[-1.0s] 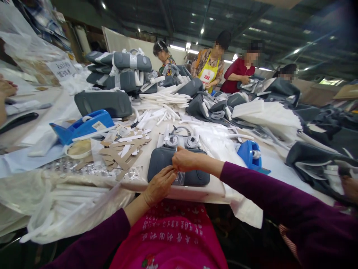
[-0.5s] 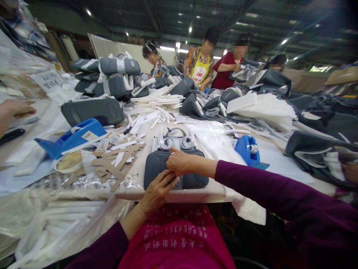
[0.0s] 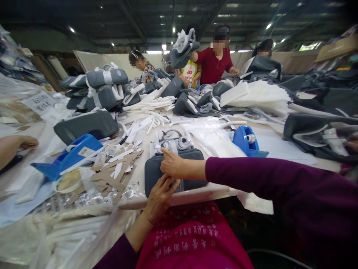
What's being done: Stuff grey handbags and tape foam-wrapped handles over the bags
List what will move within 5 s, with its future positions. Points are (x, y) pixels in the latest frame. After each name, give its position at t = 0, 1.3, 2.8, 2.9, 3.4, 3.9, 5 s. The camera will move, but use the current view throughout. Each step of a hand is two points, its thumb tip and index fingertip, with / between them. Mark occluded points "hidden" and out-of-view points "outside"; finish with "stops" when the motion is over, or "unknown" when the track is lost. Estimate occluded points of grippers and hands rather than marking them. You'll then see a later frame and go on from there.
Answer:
grey handbag with foam-wrapped handles: (174, 169) (174, 170) (165, 164) (167, 155) stops
left hand: (171, 189)/(180, 182) (173, 191)/(184, 180) (183, 181)/(195, 173) (195, 172)/(205, 163) (258, 135)/(265, 131) (255, 131)/(259, 128) (252, 135)/(258, 132)
right hand: (168, 172)/(167, 172) (201, 166)/(195, 155) (267, 137)/(263, 135) (269, 136)/(263, 133) (276, 138)/(270, 135) (273, 138)/(268, 136) (263, 134)/(259, 137)

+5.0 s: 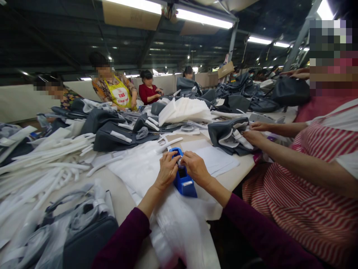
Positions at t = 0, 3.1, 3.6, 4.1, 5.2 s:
grey handbag with foam-wrapped handles: (78, 238) (96, 261) (102, 264) outside outside
left hand: (176, 164)/(182, 158) outside outside outside (36, 237)/(59, 228)
right hand: (184, 161)/(182, 166) (83, 251)/(102, 229) (69, 255)/(88, 242) outside/(85, 255) outside/(91, 245)

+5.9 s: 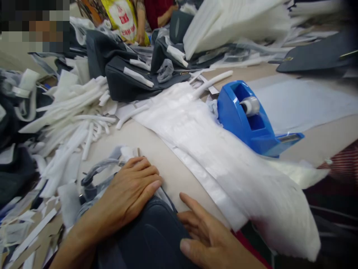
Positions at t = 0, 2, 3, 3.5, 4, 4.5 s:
grey handbag with foam-wrapped handles: (137, 232) hidden (130, 252) (146, 232) (139, 245) (131, 257)
white foam sheet strip: hidden hidden (220, 248) (196, 214) (196, 238) (193, 234)
right hand: (183, 248)/(179, 195) (96, 118)/(98, 119) (219, 227)/(213, 170) (197, 206)/(172, 179) (161, 210)/(144, 199) (215, 245)/(190, 241)

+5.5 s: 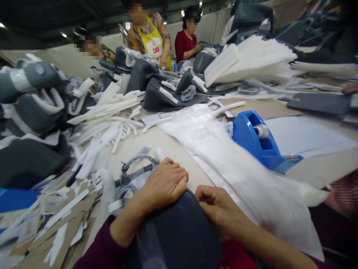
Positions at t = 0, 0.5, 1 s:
grey handbag with foam-wrapped handles: (171, 228) outside outside
left hand: (186, 179)/(184, 186) (112, 184)/(123, 150) (80, 165)/(99, 173)

